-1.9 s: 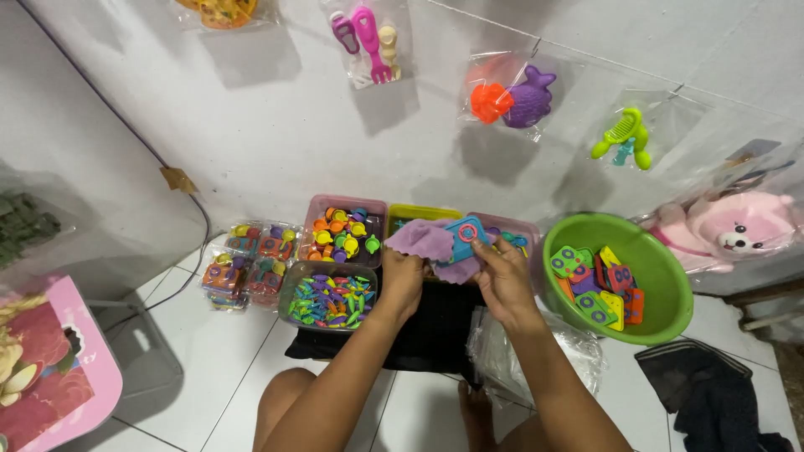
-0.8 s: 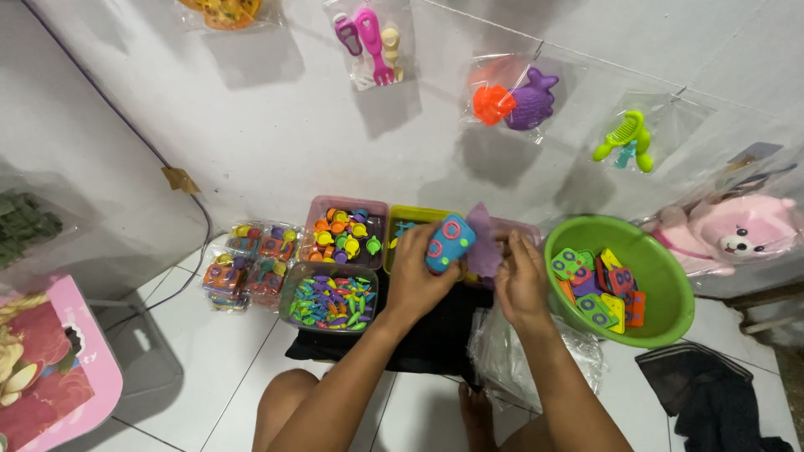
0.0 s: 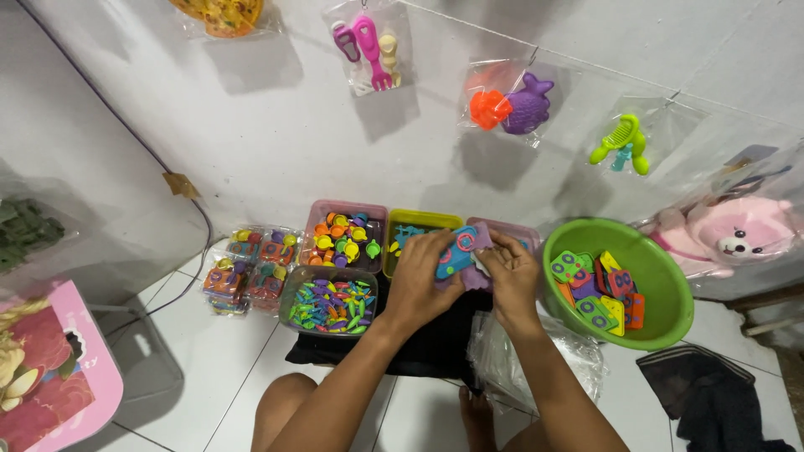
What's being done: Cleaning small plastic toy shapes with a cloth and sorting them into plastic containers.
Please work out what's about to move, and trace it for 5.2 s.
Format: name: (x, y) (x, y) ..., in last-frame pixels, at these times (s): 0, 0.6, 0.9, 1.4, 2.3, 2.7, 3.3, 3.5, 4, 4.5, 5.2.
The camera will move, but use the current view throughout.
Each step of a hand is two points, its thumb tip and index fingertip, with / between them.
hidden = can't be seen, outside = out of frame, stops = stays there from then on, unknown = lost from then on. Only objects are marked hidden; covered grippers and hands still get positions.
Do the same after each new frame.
blue toy stove: (457, 252) (451, 250) (453, 264) (431, 265) (451, 257) (450, 260) (450, 270) (452, 270) (448, 268) (453, 271) (436, 257)
purple and white cloth: (479, 257) (471, 262) (446, 236) (432, 240) (464, 244) (472, 243) (473, 257) (459, 246) (469, 254) (462, 253) (447, 249)
left hand: (457, 273)/(456, 233) (464, 271)/(439, 225) (449, 247)/(444, 232) (423, 237)/(430, 239) (428, 242)/(440, 228) (432, 240)/(446, 245) (445, 244)/(460, 263) (448, 244)/(464, 270) (444, 244)/(452, 268) (454, 251)/(463, 277) (431, 248)/(449, 263)
right hand: (477, 251)/(489, 229) (473, 252)/(478, 247) (458, 263)/(458, 248) (435, 279)/(442, 238) (467, 255)/(469, 245) (470, 251)/(478, 240) (471, 247)/(474, 246) (469, 249)/(472, 246) (475, 250)/(477, 244) (473, 250)/(474, 247) (449, 267)/(440, 265)

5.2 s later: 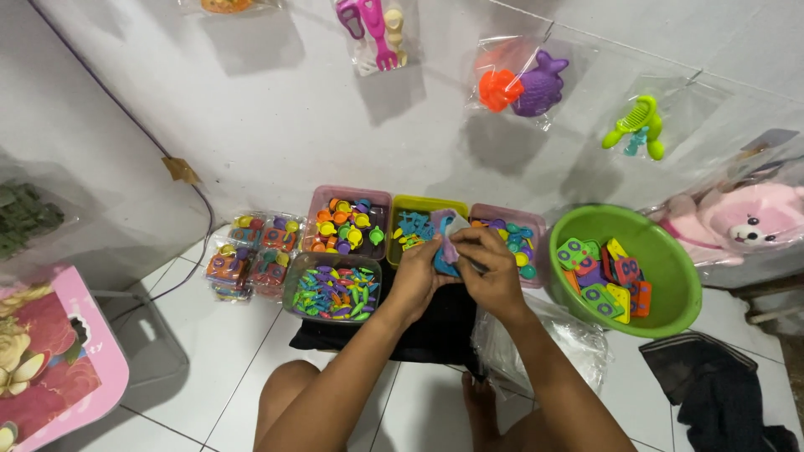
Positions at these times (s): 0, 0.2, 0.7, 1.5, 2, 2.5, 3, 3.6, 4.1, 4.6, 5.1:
blue toy stove: (442, 244) (449, 239) (451, 241) (448, 237) (438, 229) (442, 241) (457, 244) (458, 262) (443, 248) (457, 248) (461, 243)
purple and white cloth: (454, 236) (475, 244) (453, 250) (462, 262) (454, 270) (456, 271) (463, 281) (475, 247) (470, 261) (478, 245) (471, 271)
left hand: (437, 235)/(456, 250) (433, 230)/(453, 245) (439, 233)/(454, 256) (437, 230)/(453, 242) (428, 228)/(425, 195) (423, 223)/(430, 213) (455, 238)/(458, 230) (456, 242)/(465, 232) (432, 243)/(449, 216) (449, 242)/(457, 228) (454, 245)/(458, 222)
right hand: (455, 254)/(447, 252) (479, 244)/(473, 241) (453, 254)/(449, 251) (462, 250)/(453, 248) (472, 248)/(468, 241) (473, 246)/(465, 234) (471, 242)/(477, 238) (478, 245)/(475, 236) (472, 244)/(472, 238) (485, 241)/(479, 232) (477, 239)/(477, 240)

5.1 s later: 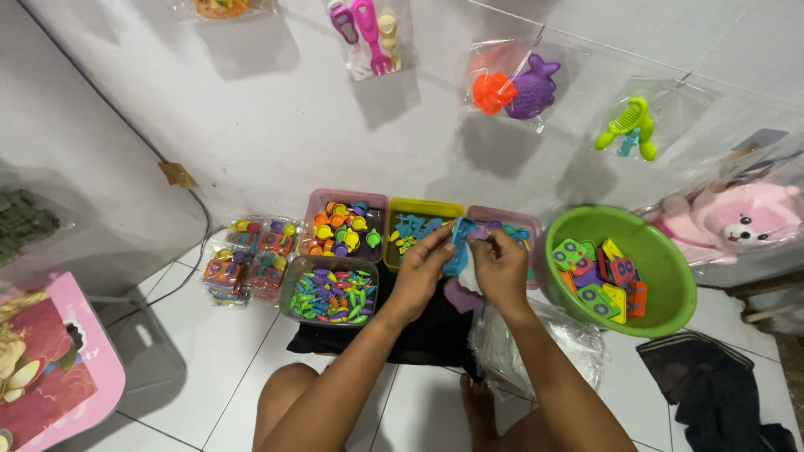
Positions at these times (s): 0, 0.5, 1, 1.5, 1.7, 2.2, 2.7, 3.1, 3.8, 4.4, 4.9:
blue toy stove: (457, 246) (440, 236) (445, 240) (446, 233) (445, 231) (436, 228) (433, 225) (428, 222) (451, 228) (452, 233) (463, 257)
purple and white cloth: (467, 274) (448, 231) (452, 235) (456, 249) (447, 253) (435, 261) (435, 252) (442, 258) (455, 267) (453, 277) (474, 257)
left hand: (450, 248)/(453, 225) (432, 236)/(433, 219) (447, 242)/(446, 227) (439, 241)/(437, 225) (434, 242)/(435, 225) (425, 235)/(412, 207) (418, 229)/(421, 211) (414, 225)/(425, 216) (444, 241)/(442, 217) (449, 239)/(440, 213) (464, 255)/(461, 238)
right hand: (473, 241)/(472, 243) (450, 251)/(452, 265) (456, 246)/(452, 253) (456, 245)/(451, 259) (447, 250)/(453, 270) (430, 273)/(428, 262) (439, 259)/(429, 252) (449, 256)/(442, 252) (462, 253)/(459, 245) (466, 253)/(463, 247) (475, 247)/(473, 239)

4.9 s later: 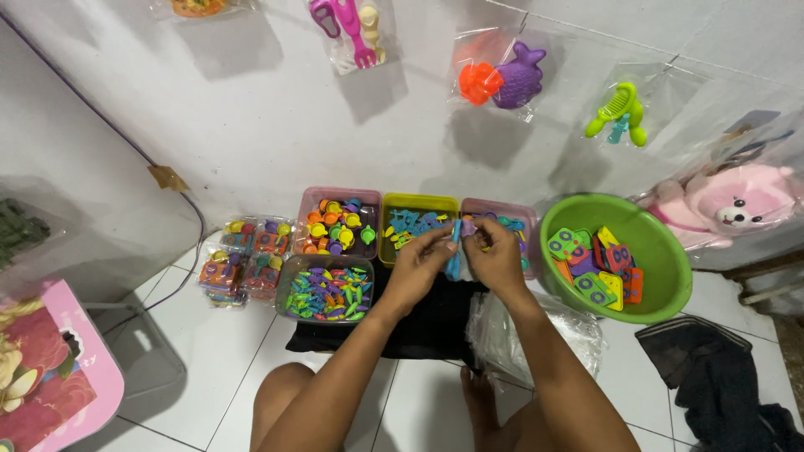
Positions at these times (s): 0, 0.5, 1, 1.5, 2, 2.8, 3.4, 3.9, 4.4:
blue toy stove: (455, 249) (447, 236) (452, 246) (434, 237) (436, 253) (436, 268) (435, 252) (435, 265) (437, 272)
purple and white cloth: (466, 249) (461, 279) (464, 270) (460, 263) (461, 279) (453, 266) (455, 250) (452, 244) (459, 259)
left hand: (455, 247)/(452, 230) (453, 251)/(450, 218) (455, 249)/(455, 230) (416, 220)/(441, 225) (424, 221)/(443, 253) (431, 224)/(447, 262) (430, 220)/(447, 256) (433, 230)/(448, 258) (437, 239)/(446, 269)
right hand: (467, 238)/(464, 231) (466, 242)/(469, 247) (469, 238)/(469, 239) (466, 234)/(462, 230) (450, 241)/(454, 245) (453, 245)/(445, 237) (457, 231)/(455, 213) (453, 237)/(446, 234) (461, 246)/(451, 239)

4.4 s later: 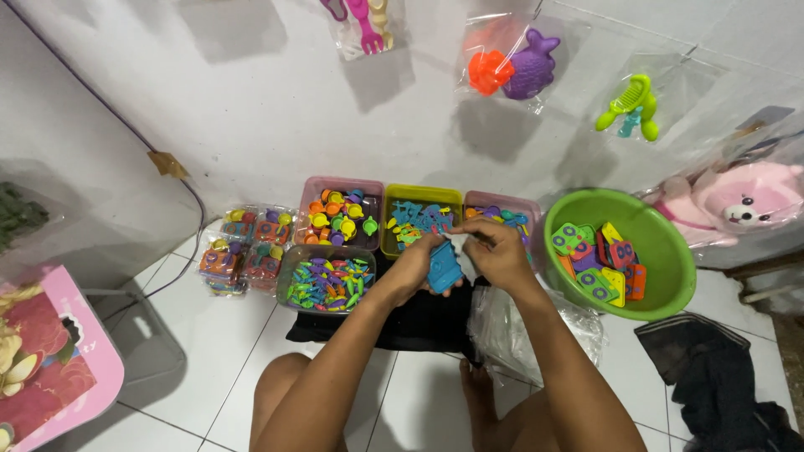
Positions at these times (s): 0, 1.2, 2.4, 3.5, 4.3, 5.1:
blue toy stove: (442, 267) (437, 226) (445, 231) (430, 214) (423, 214) (430, 225)
purple and white cloth: (464, 255) (457, 227) (454, 232) (441, 244) (449, 236) (447, 262)
left hand: (443, 234)/(451, 264) (427, 220)/(438, 211) (439, 231)/(440, 222) (417, 209)/(425, 241) (404, 210)/(423, 228) (432, 212)/(423, 214)
right hand: (466, 242)/(456, 235) (470, 239)/(465, 226) (463, 235)/(454, 223) (445, 244)/(446, 234) (467, 239)/(457, 228) (461, 234)/(461, 229)

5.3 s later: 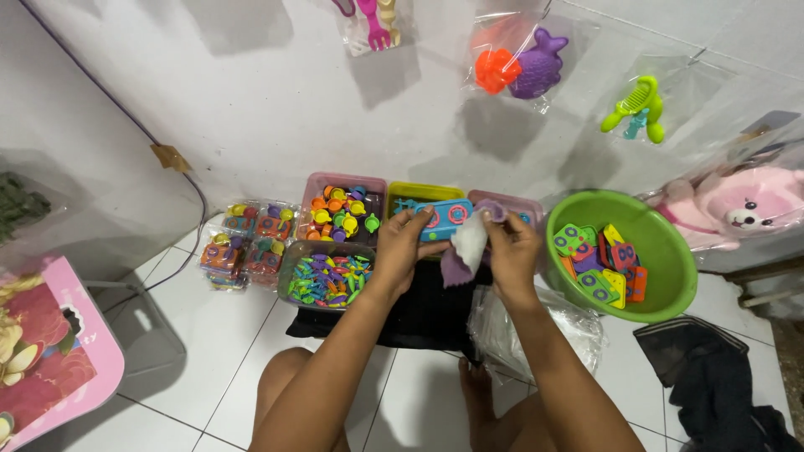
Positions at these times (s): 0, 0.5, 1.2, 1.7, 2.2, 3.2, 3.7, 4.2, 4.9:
blue toy stove: (443, 220) (438, 213) (426, 200) (445, 217) (443, 241) (446, 228) (445, 228) (452, 244) (423, 219)
purple and white cloth: (467, 245) (453, 206) (446, 201) (451, 207) (454, 233) (473, 234) (467, 224) (474, 223) (433, 211)
left hand: (430, 208)/(429, 214) (435, 217)/(442, 209) (413, 211)/(429, 209) (455, 235)/(447, 214) (449, 249)/(454, 228) (446, 237)/(454, 227) (449, 244)/(448, 228) (454, 252)/(454, 234) (435, 236)/(426, 214)
right hand: (482, 216)/(481, 210) (434, 238)/(449, 204) (428, 249)/(424, 223) (458, 234)/(441, 228) (462, 235)/(449, 226) (472, 224)/(476, 216) (477, 217)/(473, 209) (487, 216)/(488, 208) (450, 240)/(438, 206)

